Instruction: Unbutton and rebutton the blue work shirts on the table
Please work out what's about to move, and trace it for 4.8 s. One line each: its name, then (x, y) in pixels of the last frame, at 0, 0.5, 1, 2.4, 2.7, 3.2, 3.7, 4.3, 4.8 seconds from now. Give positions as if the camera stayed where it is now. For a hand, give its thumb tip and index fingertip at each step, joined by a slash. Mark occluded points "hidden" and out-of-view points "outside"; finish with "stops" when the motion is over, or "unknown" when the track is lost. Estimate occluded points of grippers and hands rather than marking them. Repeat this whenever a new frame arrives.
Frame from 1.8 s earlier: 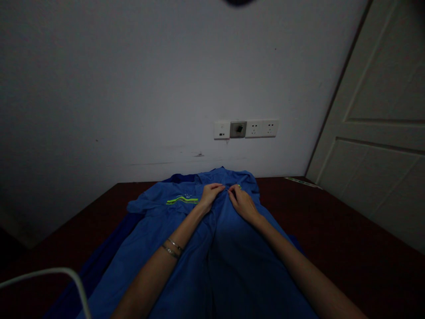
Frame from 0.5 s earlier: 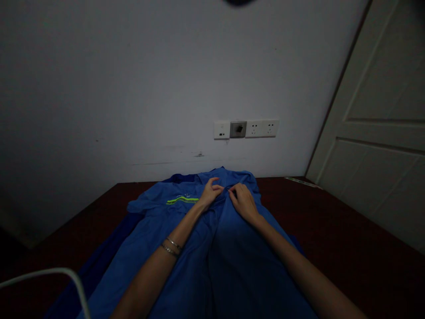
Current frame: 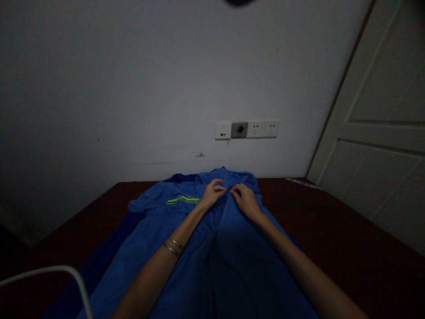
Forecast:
left hand: (228, 192)/(224, 183) (228, 193)/(226, 186) (228, 194)/(229, 189) (230, 195)/(232, 193) (230, 194)/(232, 193) (229, 193)/(231, 192) (229, 195)/(230, 195) (229, 195)/(229, 196) (228, 196)/(227, 197)
right hand: (232, 191)/(231, 193) (230, 192)/(229, 195) (232, 190)/(239, 189) (233, 195)/(230, 195) (233, 195)/(231, 197) (233, 194)/(231, 196) stops

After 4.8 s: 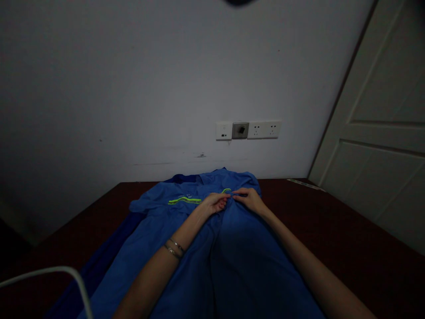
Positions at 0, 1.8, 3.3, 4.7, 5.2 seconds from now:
light blue work shirt with neon stripes: (213, 237) (212, 237) (212, 237) (212, 238) (210, 245)
left hand: (229, 196)/(228, 198) (230, 200)/(233, 200) (230, 200)/(230, 201) (219, 189)/(223, 187) (207, 195)/(212, 194)
right hand: (234, 197)/(231, 194) (235, 193)/(237, 200) (234, 201)/(231, 200) (240, 194)/(234, 193) (218, 210)/(217, 209)

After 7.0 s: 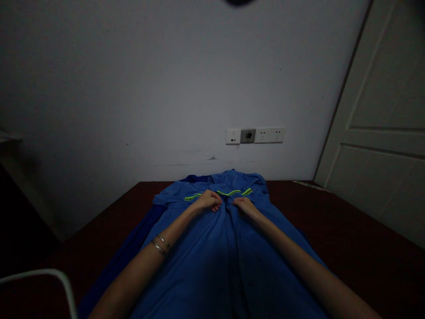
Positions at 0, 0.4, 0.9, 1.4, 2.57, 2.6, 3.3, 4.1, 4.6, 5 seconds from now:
right hand: (233, 203)/(234, 208) (229, 200)/(230, 204) (230, 200)/(229, 204) (230, 200)/(228, 202) (228, 194)/(226, 192) (228, 194)/(227, 192) (229, 193)/(228, 192) (227, 199)/(226, 193) stops

